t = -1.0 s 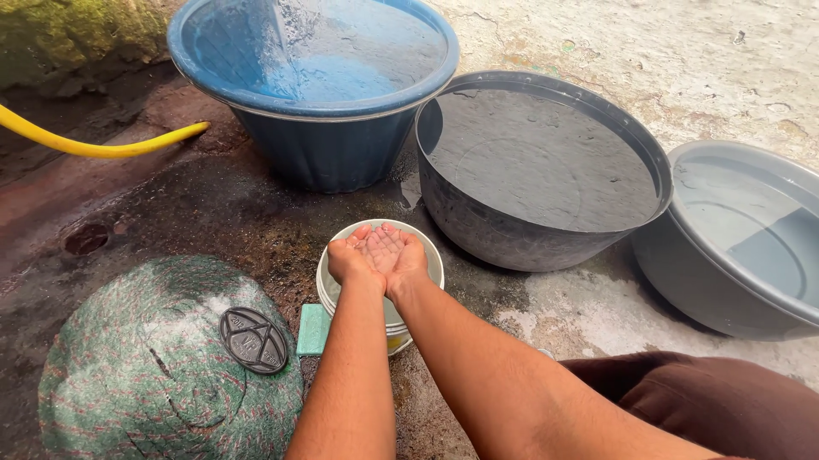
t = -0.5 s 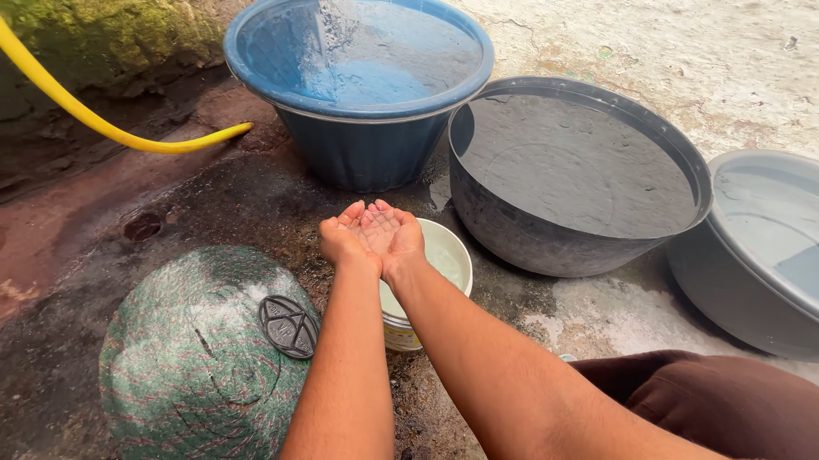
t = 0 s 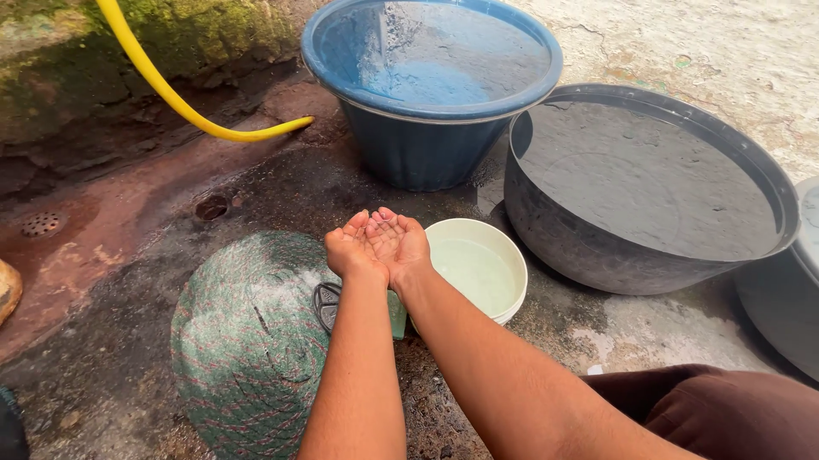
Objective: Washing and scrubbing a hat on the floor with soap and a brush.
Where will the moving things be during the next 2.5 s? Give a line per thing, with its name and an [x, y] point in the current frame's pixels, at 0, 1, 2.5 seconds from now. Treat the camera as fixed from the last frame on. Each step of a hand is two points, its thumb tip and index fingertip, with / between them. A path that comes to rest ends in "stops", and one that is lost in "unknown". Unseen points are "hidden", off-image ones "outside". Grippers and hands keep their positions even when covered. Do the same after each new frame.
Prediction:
left hand: [336, 230]/[360, 213] [245, 320]/[256, 317] [279, 324]/[265, 306]
right hand: [399, 217]/[384, 211] [273, 290]/[262, 301] [292, 323]/[299, 273]

